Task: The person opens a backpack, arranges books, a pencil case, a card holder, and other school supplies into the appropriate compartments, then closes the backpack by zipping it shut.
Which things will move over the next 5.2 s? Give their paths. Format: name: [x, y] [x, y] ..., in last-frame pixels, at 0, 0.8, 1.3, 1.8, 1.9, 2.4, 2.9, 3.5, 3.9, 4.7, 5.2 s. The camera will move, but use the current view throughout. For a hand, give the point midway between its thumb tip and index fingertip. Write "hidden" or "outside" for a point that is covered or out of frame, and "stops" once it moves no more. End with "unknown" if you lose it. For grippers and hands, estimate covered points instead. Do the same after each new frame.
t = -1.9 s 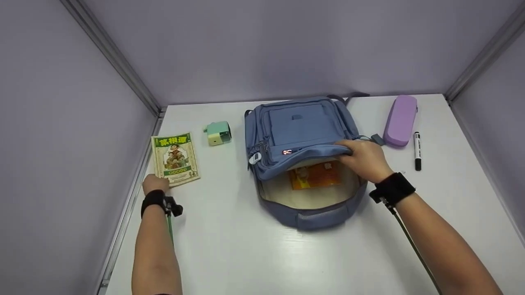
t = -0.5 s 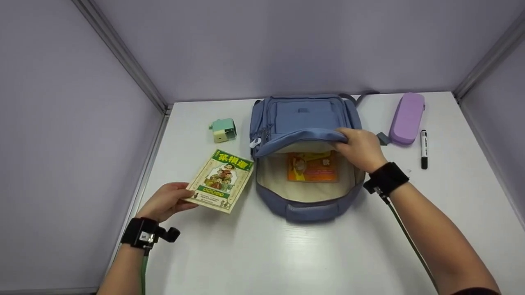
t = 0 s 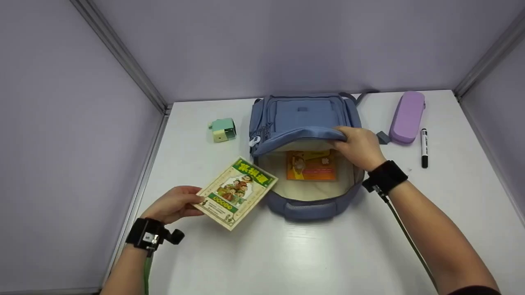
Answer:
green and cream illustrated book: [235, 193] [303, 172] [309, 164] [313, 161] [312, 161] [311, 162] [311, 162] hidden hidden hidden hidden
left hand: [210, 195] [282, 179] [292, 169] [297, 167] [297, 168] [290, 172] [278, 153] [278, 175] [279, 182] [276, 177] [255, 154]
right hand: [330, 135] [330, 136] [330, 137] [331, 137] [331, 137] [329, 138] [332, 146] [340, 174] [339, 186] [337, 193] [336, 193]

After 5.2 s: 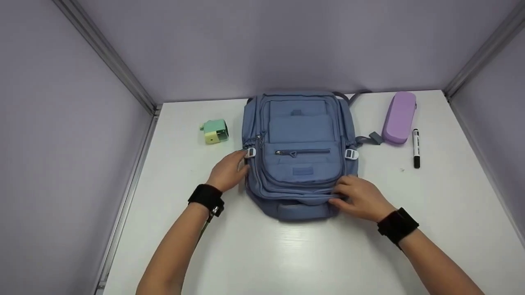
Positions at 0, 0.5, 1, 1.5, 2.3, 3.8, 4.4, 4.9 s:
left hand: [249, 157] [245, 147] [245, 150] [244, 152] [244, 151] [243, 158] [243, 164] [244, 164]
right hand: [331, 196] [331, 196] [327, 185] [283, 165] [256, 158] [257, 156] [257, 157] [260, 168]

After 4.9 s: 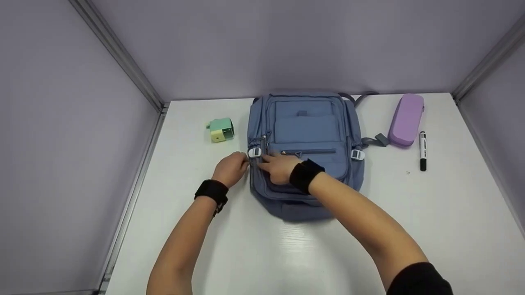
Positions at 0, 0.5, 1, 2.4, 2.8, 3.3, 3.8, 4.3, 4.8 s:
left hand: [249, 163] [249, 164] [249, 171] [249, 181] [250, 183] [252, 188] [260, 194] stops
right hand: [265, 166] [264, 168] [265, 168] [281, 196] [279, 186] [279, 184] [279, 186] [287, 194] [315, 197]

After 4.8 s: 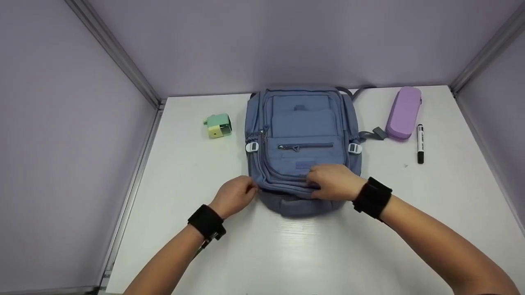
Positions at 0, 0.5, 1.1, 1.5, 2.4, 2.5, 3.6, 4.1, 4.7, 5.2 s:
left hand: [257, 189] [258, 190] [271, 192] [278, 193] [274, 199] [276, 199] [298, 202] [305, 204] [294, 189] [293, 190]
right hand: [312, 190] [311, 182] [312, 179] [314, 180] [308, 187] [308, 186] [309, 187] [308, 202] [312, 198] [323, 196]

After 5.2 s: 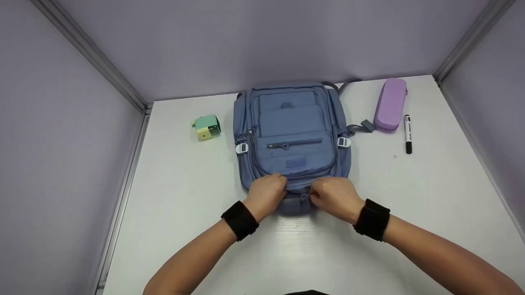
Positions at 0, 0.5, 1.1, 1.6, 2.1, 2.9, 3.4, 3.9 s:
left hand: [284, 189] [283, 189] [308, 188] stops
right hand: [313, 193] [326, 192] [325, 192] [328, 191] [335, 188] [355, 180] [358, 170] [359, 161]

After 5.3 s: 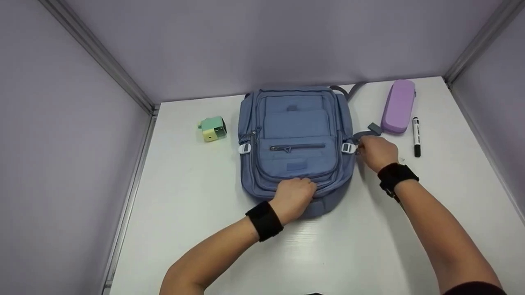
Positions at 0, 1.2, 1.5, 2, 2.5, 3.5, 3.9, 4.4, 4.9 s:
left hand: [309, 192] [311, 196] [312, 195] [288, 175] [257, 157] [251, 134] stops
right hand: [361, 148] [360, 138] [361, 133] [324, 144] [306, 151] [283, 144] [268, 143] [266, 145] [266, 147]

